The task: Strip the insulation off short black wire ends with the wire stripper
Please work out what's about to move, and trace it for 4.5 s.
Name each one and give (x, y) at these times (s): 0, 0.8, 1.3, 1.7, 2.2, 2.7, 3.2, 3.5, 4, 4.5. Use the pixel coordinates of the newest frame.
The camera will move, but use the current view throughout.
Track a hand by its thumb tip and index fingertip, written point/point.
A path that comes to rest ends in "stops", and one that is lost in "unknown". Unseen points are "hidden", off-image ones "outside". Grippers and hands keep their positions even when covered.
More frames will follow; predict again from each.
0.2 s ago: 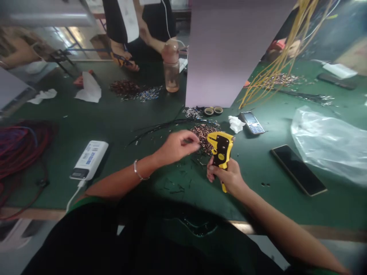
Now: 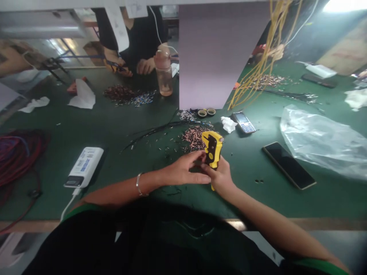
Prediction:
yellow and black wire stripper: (213, 153) (189, 150) (171, 122) (163, 116) (168, 122) (178, 134) (183, 147) (179, 143) (189, 153) (188, 149)
short black wire: hidden hidden hidden hidden hidden (225, 148) (221, 170) (217, 167) (224, 173) (218, 170)
left hand: (209, 178)/(212, 158) (192, 165)/(204, 157) (168, 128)/(184, 128) (161, 123)/(176, 122) (169, 133)/(178, 129) (172, 149)/(186, 144) (174, 165)/(191, 160) (172, 163)/(186, 155) (183, 175)/(194, 166) (184, 172)/(194, 163)
right hand: (202, 165)/(206, 161) (185, 175)/(187, 154) (216, 141)/(211, 140) (190, 145)/(184, 143) (195, 138)/(195, 139) (218, 152)/(218, 149) (198, 139)/(192, 147) (199, 143)/(197, 145) (201, 145)/(196, 149) (197, 150)/(196, 148)

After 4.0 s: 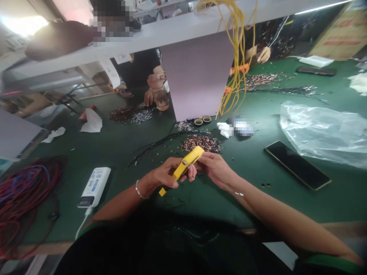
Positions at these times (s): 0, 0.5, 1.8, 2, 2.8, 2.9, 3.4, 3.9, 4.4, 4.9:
yellow and black wire stripper: (183, 166) (182, 162) (182, 159) (184, 160) (186, 162) (186, 163) (185, 163) (184, 163) (185, 163) (181, 158)
short black wire: (221, 182) (216, 179) (239, 176) (241, 176) (243, 175) (243, 176) (242, 175) (242, 174) (241, 172) (235, 169)
left hand: (179, 188)/(190, 177) (180, 185)/(190, 174) (169, 182)/(198, 170) (171, 184)/(201, 172) (183, 179)/(201, 173) (185, 179)/(200, 173) (188, 179)/(196, 177) (189, 182)/(190, 180) (191, 181)/(191, 178) (190, 175)/(190, 173)
right hand: (195, 156)/(192, 159) (193, 161)/(192, 159) (207, 157)/(203, 161) (207, 158)/(204, 163) (207, 161)/(208, 165) (208, 161)/(208, 166) (208, 162)/(208, 167) (208, 162)/(209, 166) (209, 161)/(208, 163) (209, 160)/(206, 162)

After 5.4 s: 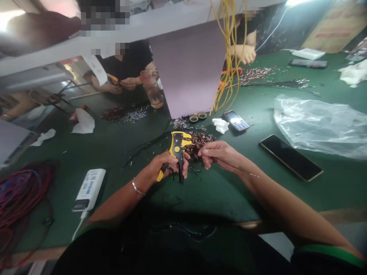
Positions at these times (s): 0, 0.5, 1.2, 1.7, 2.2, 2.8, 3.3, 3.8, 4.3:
yellow and black wire stripper: (177, 150) (180, 146) (187, 153) (193, 150) (180, 149) (181, 150) stops
short black wire: (228, 164) (229, 160) (213, 167) (215, 166) (218, 159) (225, 157) (223, 156) stops
left hand: (178, 162)/(190, 157) (182, 167)/(191, 148) (187, 170)/(191, 168) (184, 175)/(195, 165) (172, 173)/(190, 163) (172, 175)/(190, 167) (174, 177)/(191, 169) (176, 177)/(189, 170) (176, 176)/(187, 171)
right hand: (203, 152)/(201, 155) (208, 143)/(204, 141) (201, 154)/(200, 153) (206, 147)/(206, 145) (206, 149)/(203, 148) (208, 150)/(209, 151) stops

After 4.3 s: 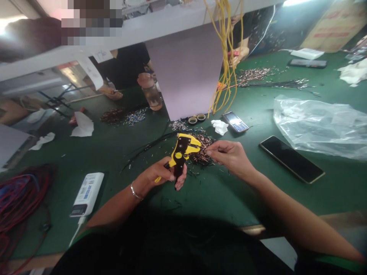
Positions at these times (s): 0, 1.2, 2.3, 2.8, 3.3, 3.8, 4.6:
yellow and black wire stripper: (179, 155) (179, 155) (178, 151) (177, 151) (179, 153) (184, 158) (187, 160)
left hand: (173, 180)/(185, 174) (179, 180)/(184, 175) (172, 178)/(186, 168) (172, 177)/(187, 166) (177, 180)/(190, 168) (184, 186)/(193, 172) (189, 185)/(188, 181)
right hand: (208, 153)/(208, 155) (209, 153)/(208, 155) (207, 152)/(205, 153) (212, 149)/(212, 154) (207, 155)/(203, 159) (200, 165)/(198, 170) (196, 168)/(195, 169)

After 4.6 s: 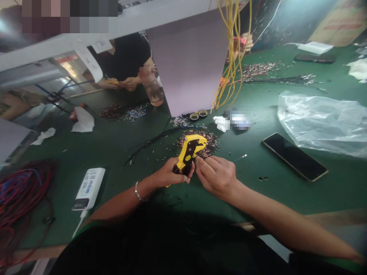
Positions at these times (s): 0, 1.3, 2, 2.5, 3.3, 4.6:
yellow and black wire stripper: (188, 156) (180, 148) (182, 152) (183, 153) (182, 152) (169, 139)
short black wire: (220, 161) (216, 154) (217, 155) (218, 155) (218, 154) (205, 160)
left hand: (189, 181)/(188, 177) (178, 174)/(187, 166) (178, 179)/(190, 171) (180, 180)/(190, 172) (183, 177)/(188, 172) (180, 160)/(179, 152)
right hand: (197, 164)/(196, 166) (212, 145)/(208, 145) (207, 147)/(208, 149) (206, 149)/(207, 150) (207, 147)/(207, 148) (197, 161)/(198, 165)

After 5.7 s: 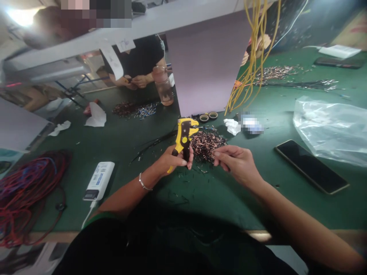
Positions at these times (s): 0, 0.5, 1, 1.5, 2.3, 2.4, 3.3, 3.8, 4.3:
yellow and black wire stripper: (183, 140) (187, 146) (194, 152) (196, 155) (202, 165) (201, 163) (194, 153) (194, 152) (189, 145)
short black wire: (219, 157) (223, 154) (220, 160) (217, 163) (227, 169) (224, 166) (216, 163) (215, 162) (216, 157)
left hand: (185, 164)/(190, 152) (183, 174)/(197, 160) (190, 180)/(203, 166) (194, 179)/(201, 167) (190, 174)/(198, 158) (190, 174)/(198, 157) (190, 173)/(194, 167) (193, 171)/(192, 166) (187, 167)/(196, 160)
right hand: (213, 153)/(214, 154) (218, 152)/(215, 155) (215, 158)/(206, 160) (213, 161)/(205, 162) (212, 164)/(204, 168) (212, 163)/(204, 167) (209, 162)/(205, 167) (207, 163)/(203, 164) (211, 155)/(209, 157)

